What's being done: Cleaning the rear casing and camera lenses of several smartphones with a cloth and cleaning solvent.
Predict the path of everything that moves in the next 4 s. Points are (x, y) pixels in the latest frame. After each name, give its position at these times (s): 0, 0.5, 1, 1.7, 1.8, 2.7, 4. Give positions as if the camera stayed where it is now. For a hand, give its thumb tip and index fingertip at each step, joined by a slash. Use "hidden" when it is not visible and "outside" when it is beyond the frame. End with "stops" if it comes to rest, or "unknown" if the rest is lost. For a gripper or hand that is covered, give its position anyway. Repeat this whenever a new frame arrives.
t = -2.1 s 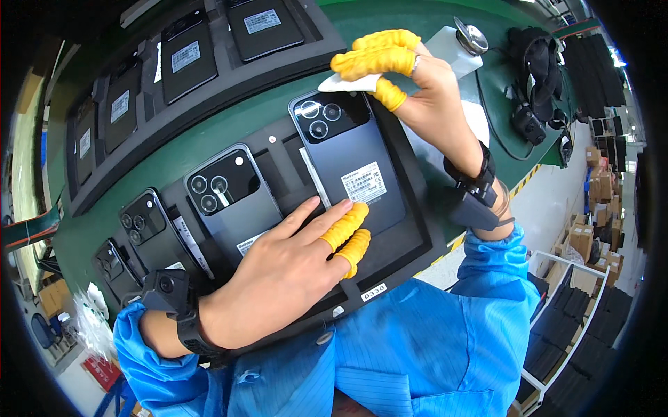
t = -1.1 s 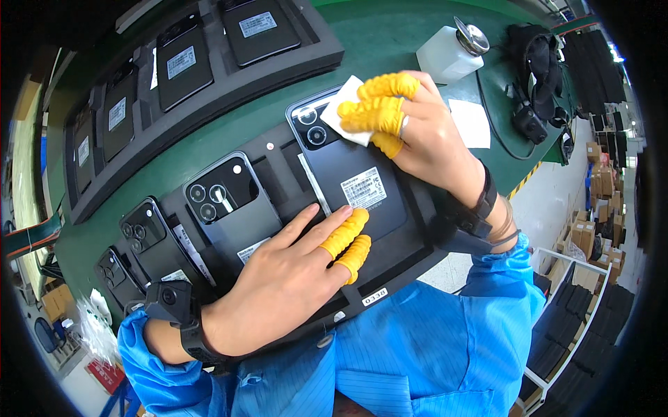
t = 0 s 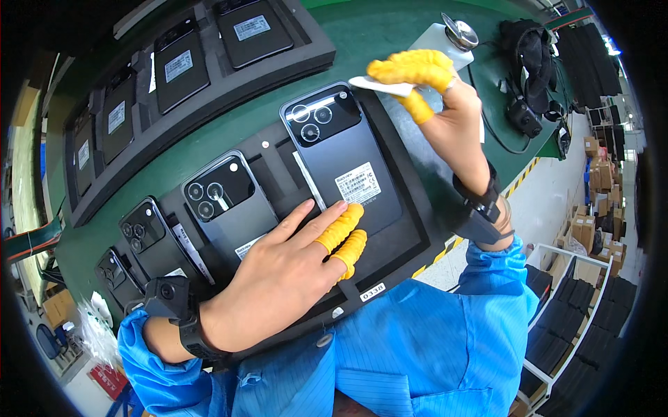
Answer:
white cleaning cloth: (381, 87) (363, 120) (355, 102) (333, 125) (345, 124) (365, 92) (377, 87)
right hand: (394, 92)/(382, 74) (386, 144)/(376, 132) (374, 111)/(358, 96) (356, 149)/(337, 139) (367, 147)/(351, 136) (375, 94)/(363, 82) (388, 89)/(379, 78)

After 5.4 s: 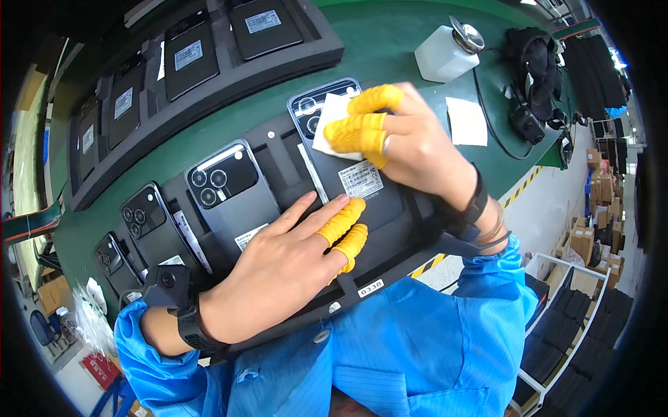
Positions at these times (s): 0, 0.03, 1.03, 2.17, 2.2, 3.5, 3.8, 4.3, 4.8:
white cleaning cloth: (335, 125) (342, 122) (382, 107) (426, 91) (428, 92) (253, 145) (262, 145) (331, 182) (258, 127)
left hand: (335, 266)/(356, 239) (335, 266)/(356, 240) (331, 264)/(355, 235) (337, 269)/(360, 238) (336, 276)/(361, 244) (265, 316)/(265, 297) (267, 316)/(266, 292) stops
right hand: (366, 143)/(351, 138) (366, 146)/(351, 142) (391, 109)/(384, 94) (446, 95)/(433, 63) (453, 95)/(441, 62) (272, 153)/(257, 143) (278, 156)/(266, 145) (336, 190)/(320, 176) (271, 131)/(254, 117)

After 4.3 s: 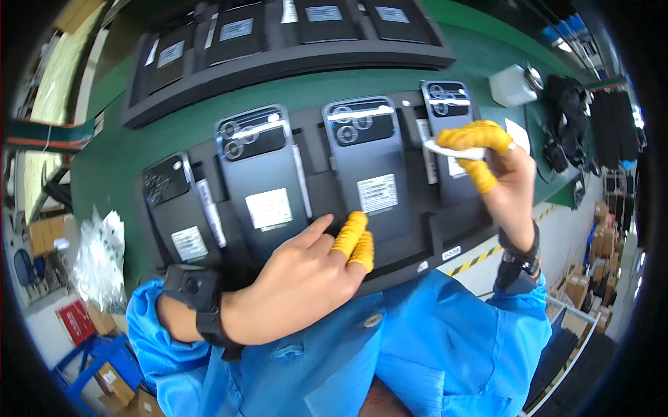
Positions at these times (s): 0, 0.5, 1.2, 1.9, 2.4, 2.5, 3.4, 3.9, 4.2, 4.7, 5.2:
white cleaning cloth: (454, 151) (396, 94) (433, 127) (416, 104) (391, 127) (396, 142) (355, 140) (422, 129) (402, 88) (405, 97) (393, 134)
right hand: (454, 158)/(448, 144) (405, 100)/(397, 84) (437, 134)/(433, 117) (423, 107)/(419, 94) (408, 147)/(399, 133) (411, 164)/(404, 151) (373, 194)/(367, 183) (439, 143)/(433, 130) (413, 97)/(406, 81) (418, 110)/(408, 95) (411, 164)/(406, 154)

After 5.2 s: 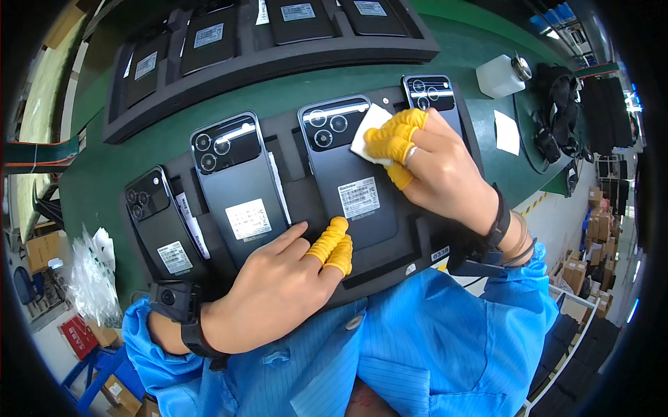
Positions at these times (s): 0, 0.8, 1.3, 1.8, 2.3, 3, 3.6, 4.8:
white cleaning cloth: (373, 134) (360, 107) (385, 151) (366, 215) (408, 110) (333, 114) (369, 121) (431, 101)
left hand: (333, 276)/(334, 254) (331, 274)/(334, 252) (330, 220)/(337, 179) (334, 217)/(335, 178) (338, 232)/(344, 195) (334, 276)/(355, 251) stops
right hand: (393, 165)/(387, 155) (383, 127)/(381, 121) (399, 133)/(372, 91) (383, 159)/(336, 160) (407, 112)/(397, 73) (355, 123)/(342, 109) (392, 138)/(379, 127) (434, 112)/(430, 93)

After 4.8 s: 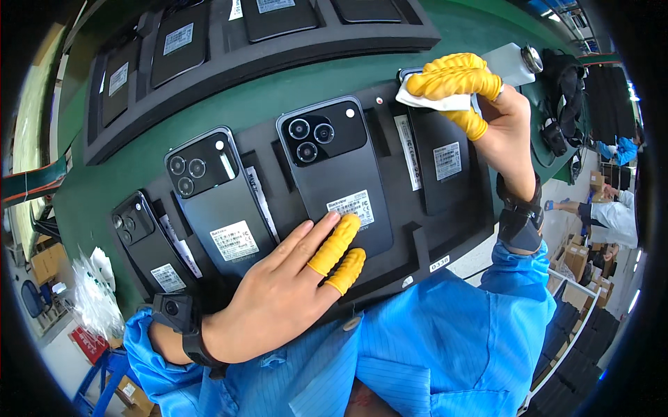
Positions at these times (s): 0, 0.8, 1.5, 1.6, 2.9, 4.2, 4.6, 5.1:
white cleaning cloth: (431, 99) (339, 109) (320, 121) (329, 122) (399, 109) (362, 155) (397, 125) (454, 132)
left hand: (326, 287)/(350, 261) (328, 289)/(352, 260) (327, 287)/(352, 260) (327, 287)/(352, 259) (328, 285)/(351, 258) (331, 282)/(351, 256) (333, 283)/(351, 254) (345, 283)/(362, 252)
right hand: (434, 112)/(430, 91) (378, 129)/(360, 118) (353, 143)/(345, 132) (363, 148)/(360, 139) (414, 118)/(401, 101) (395, 171)/(377, 160) (422, 140)/(406, 125) (449, 141)/(456, 118)

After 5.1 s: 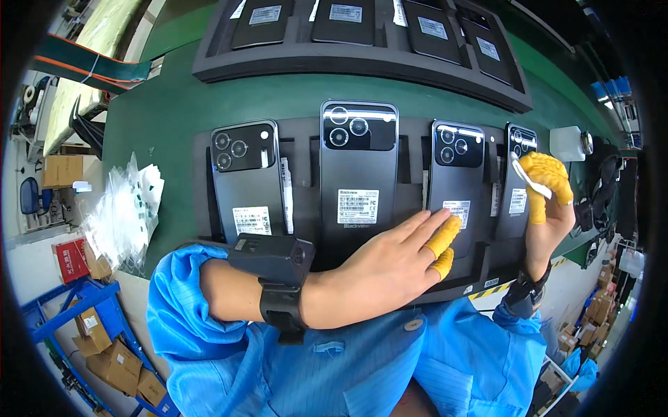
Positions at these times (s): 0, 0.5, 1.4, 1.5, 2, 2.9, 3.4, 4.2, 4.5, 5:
white cleaning cloth: (530, 179) (410, 118) (399, 150) (406, 151) (364, 143) (401, 128) (444, 148) (370, 140) (408, 143) (403, 146)
left hand: (416, 280)/(438, 255) (387, 286)/(412, 251) (389, 290)/(409, 258) (389, 290)/(409, 258) (390, 292)/(411, 259) (387, 288)/(409, 257) (388, 288)/(409, 253) (397, 287)/(405, 261) (391, 284)/(411, 256) (386, 284)/(411, 253)
right hand: (525, 185)/(535, 169) (435, 136)/(420, 114) (423, 191)/(406, 169) (432, 190)/(413, 166) (398, 179)/(376, 162) (436, 156)/(412, 138) (451, 161)/(446, 147) (402, 180)/(399, 168) (433, 173)/(431, 164) (431, 176)/(424, 166)

